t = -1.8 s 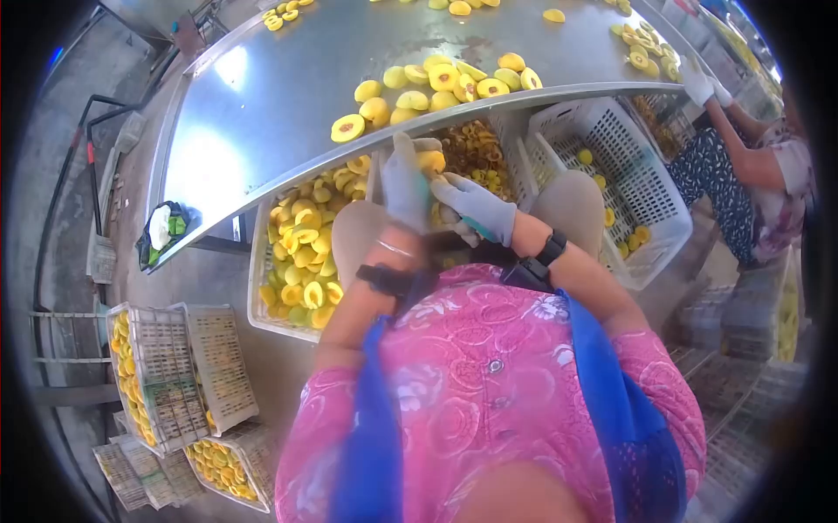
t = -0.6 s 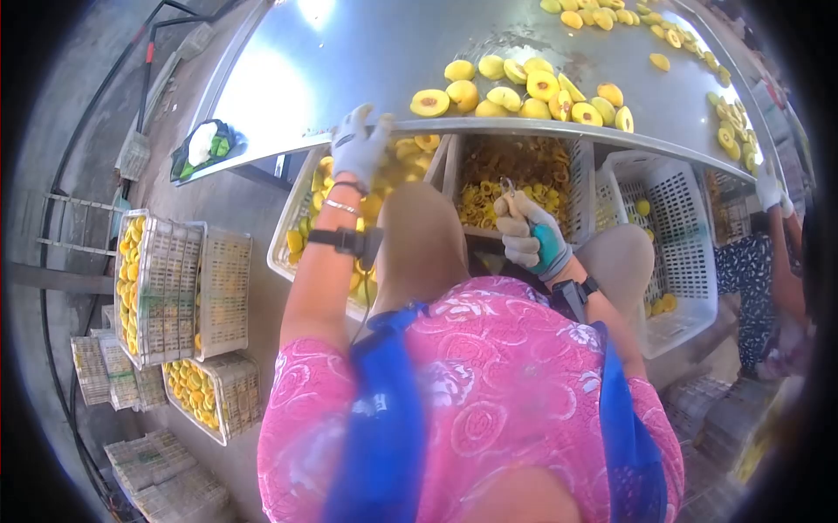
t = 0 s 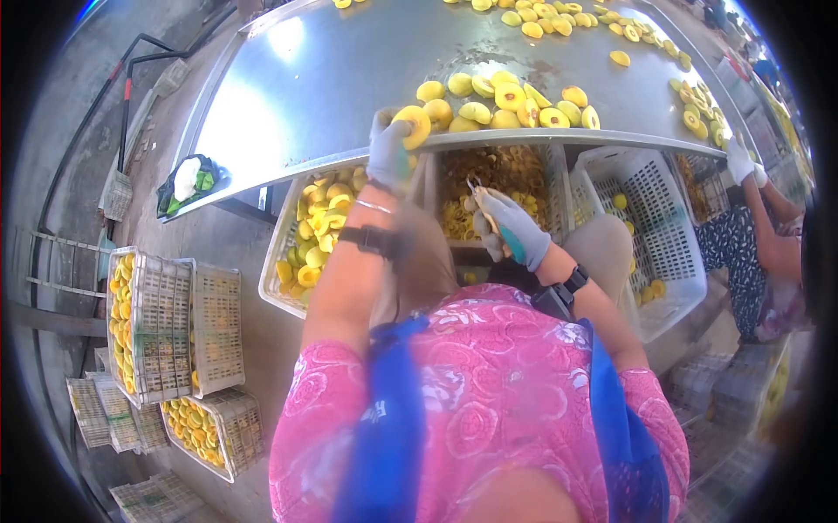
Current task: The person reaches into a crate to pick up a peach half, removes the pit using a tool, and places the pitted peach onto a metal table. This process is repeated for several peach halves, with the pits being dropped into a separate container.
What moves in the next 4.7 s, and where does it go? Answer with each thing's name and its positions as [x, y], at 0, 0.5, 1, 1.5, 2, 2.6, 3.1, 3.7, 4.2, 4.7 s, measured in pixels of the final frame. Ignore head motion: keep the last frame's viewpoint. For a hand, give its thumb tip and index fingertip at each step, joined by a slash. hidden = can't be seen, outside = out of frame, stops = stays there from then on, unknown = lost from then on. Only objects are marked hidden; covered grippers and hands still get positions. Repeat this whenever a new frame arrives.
metal pitting tool: [478, 194] [484, 181] [481, 201] [477, 215] [496, 190] [487, 183] [491, 161] [487, 173] [487, 179] [483, 193]
yellow peach half: [411, 127] [469, 167] [469, 182] [475, 190] hidden hidden hidden hidden hidden hidden
yellow peach half: [437, 114] [437, 114] [437, 114] [437, 114] [437, 114] [437, 105] [475, 150] [480, 157] [483, 158] [484, 177]
left hand: [407, 125]/[408, 114] [448, 150]/[467, 146] [442, 147]/[474, 159] [450, 154]/[483, 172] [417, 134]/[404, 115] [426, 101]/[434, 89] [478, 152]/[472, 127] [455, 138]/[474, 138] [459, 135]/[475, 142] [469, 137]/[489, 158]
right hand: [481, 192]/[470, 209] [482, 187]/[476, 196] [473, 203]/[471, 217] [488, 209]/[477, 229] [505, 188]/[495, 198] [491, 184]/[479, 198] [491, 169]/[489, 180] [487, 182]/[476, 188] [487, 184]/[473, 197] [481, 196]/[478, 219]

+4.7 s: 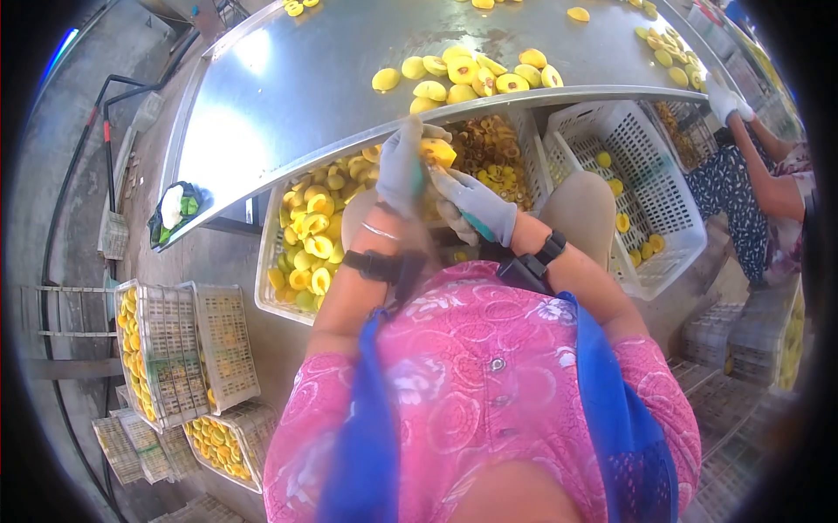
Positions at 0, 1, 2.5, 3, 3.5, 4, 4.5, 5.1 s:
metal pitting tool: [436, 169] [434, 189] [428, 207] [427, 210] [430, 200] [438, 187] [425, 177] [453, 170]
yellow peach half: [437, 153] [439, 170] [423, 181] [417, 184] [407, 176] [319, 202] hidden hidden
left hand: [413, 116]/[439, 134] [419, 135]/[439, 146] [394, 154]/[421, 161] [385, 159]/[412, 161] [377, 159]/[398, 152] [295, 194]/[310, 182] [337, 198]/[342, 183] [437, 162]/[434, 152]
right hand: [433, 172]/[436, 196] [441, 187]/[437, 210] [434, 201]/[429, 223] [433, 203]/[428, 225] [445, 187]/[436, 209] [437, 187]/[428, 201] [423, 204]/[426, 181] [450, 189]/[457, 172]

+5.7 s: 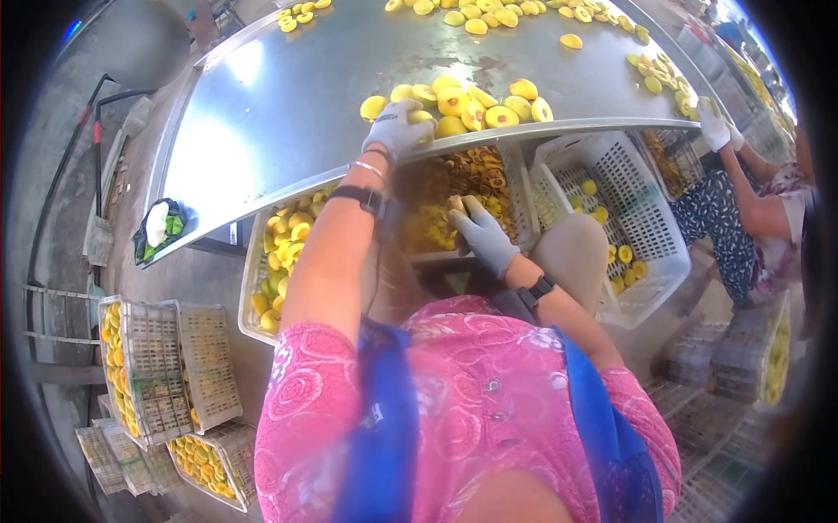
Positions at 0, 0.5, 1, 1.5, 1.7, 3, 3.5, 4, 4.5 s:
metal pitting tool: [457, 205] [430, 188] [427, 190] [428, 192] [432, 202] [451, 212] [452, 218] [416, 194] [411, 191]
yellow peach half: [419, 119] [406, 162] [416, 174] [421, 174] [423, 182] hidden hidden hidden hidden
yellow peach half: [412, 137] [412, 137] [412, 137] [412, 137] [412, 137] hidden hidden [374, 144] [401, 180]
left hand: [432, 121]/[418, 106] [400, 158]/[414, 147] [392, 160]/[419, 149] [389, 156]/[423, 152] [391, 155]/[428, 162] [418, 141]/[414, 132] [385, 142]/[381, 125] [348, 142]/[368, 124] [399, 178]/[397, 160]
right hand: [452, 214]/[450, 212] [427, 196]/[425, 201] [425, 203]/[424, 200] [429, 202]/[423, 209] [427, 210]/[424, 213] [459, 201]/[444, 218] [456, 205]/[443, 223] [418, 195]/[415, 214] [410, 197]/[411, 210]

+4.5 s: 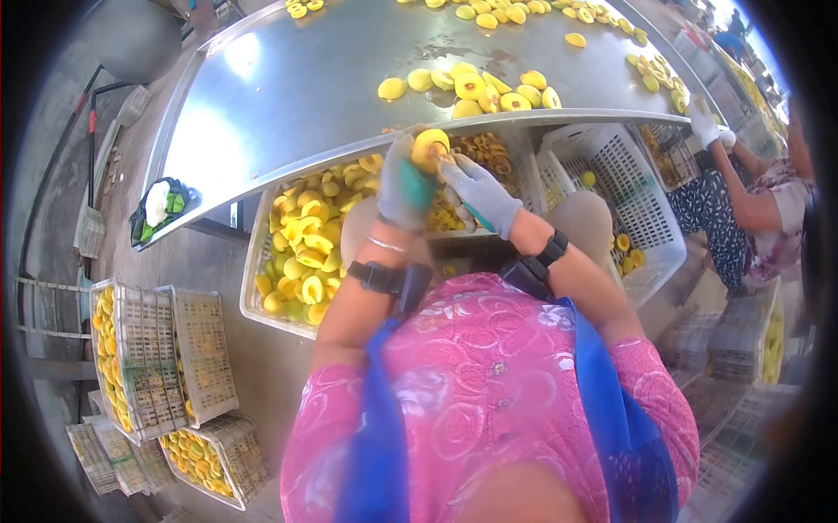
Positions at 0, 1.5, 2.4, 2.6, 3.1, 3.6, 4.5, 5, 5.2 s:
metal pitting tool: [443, 158] [452, 193] [468, 156] [470, 149] [482, 150] [477, 167] [480, 170] [483, 161] [482, 157]
yellow peach half: [392, 89] [392, 89] [401, 91] [415, 97] [459, 141] [465, 152] hidden hidden hidden
yellow peach half: [466, 111] [466, 111] [466, 111] [466, 111] [466, 111] [466, 111] [466, 111] [469, 108] [437, 106]
left hand: [432, 145]/[430, 128] [404, 137]/[429, 146] [413, 96]/[404, 81] [414, 84]/[421, 81] [458, 128]/[468, 122] [454, 115]/[484, 136] [337, 153]/[335, 154] [475, 110]/[466, 100] [451, 110]/[436, 94]
right hand: [442, 163]/[441, 177] [462, 187]/[460, 209] [476, 157]/[461, 175] [477, 152]/[464, 170] [482, 155]/[468, 163] [477, 168]/[464, 182] [485, 168]/[476, 179] [492, 159]/[478, 174] [492, 156]/[473, 174]

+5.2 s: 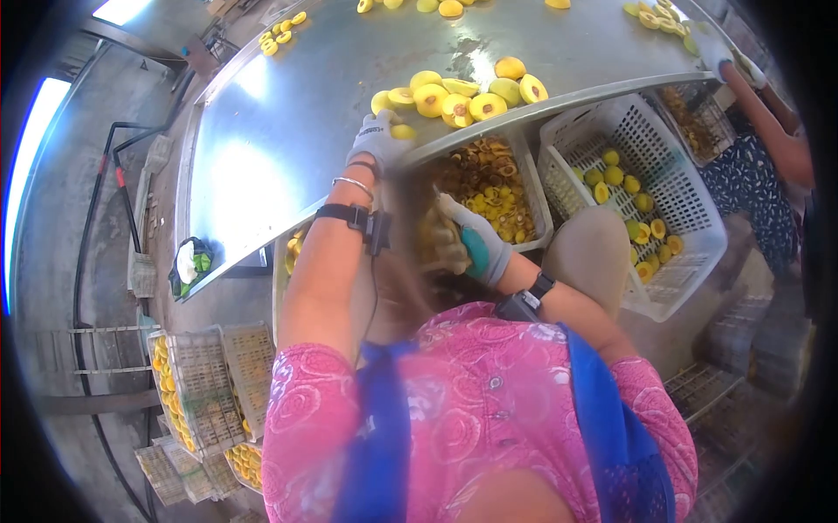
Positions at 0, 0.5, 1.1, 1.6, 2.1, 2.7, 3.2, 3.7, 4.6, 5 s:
metal pitting tool: [439, 197] [426, 193] [420, 207] [414, 221] [422, 224] [417, 245] [404, 256] [435, 211] [432, 211] [416, 202]
yellow peach half: [402, 132] [395, 161] [410, 192] [406, 204] [406, 202] [413, 225] [392, 222] hidden hidden hidden
greenish-yellow peach half: [382, 103] [382, 103] [382, 103] [382, 103] [382, 103] [382, 103] [382, 103] [382, 103] [381, 147] [394, 193]
left hand: [412, 138]/[395, 122] [386, 155]/[400, 151] [380, 184]/[409, 179] [369, 188]/[402, 185] [377, 191]/[398, 186] [389, 188]/[427, 210] [354, 197]/[394, 199] [337, 160]/[327, 145] [351, 145]/[374, 133] [387, 187]/[402, 172]
right hand: [449, 194]/[433, 218] [428, 203]/[426, 218] [420, 216]/[418, 225] [412, 231]/[409, 234] [414, 229]/[410, 235] [412, 246]/[420, 263] [413, 248]/[412, 274] [443, 202]/[430, 223] [430, 212]/[430, 226] [414, 214]/[415, 224]

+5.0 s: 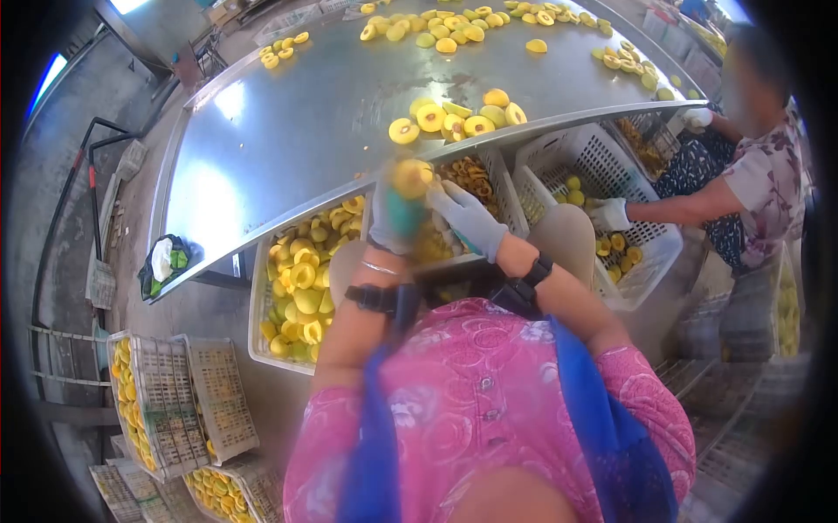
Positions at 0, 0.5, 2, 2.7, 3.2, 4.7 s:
metal pitting tool: [433, 183] [427, 194] [431, 213] [438, 193] [433, 187] [436, 218]
yellow peach half: [403, 131] [403, 131] [403, 131] [410, 126] [417, 180] [368, 213]
left hand: [410, 169]/[420, 161] [397, 172]/[415, 169] [314, 204]/[314, 200] [411, 135]/[400, 120] [395, 167]/[414, 159] [337, 189]/[363, 195]
right hand: [432, 192]/[430, 204] [423, 202]/[421, 199] [438, 208]/[432, 224] [443, 192]/[431, 206] [435, 195]/[429, 207] [443, 214]/[439, 232]

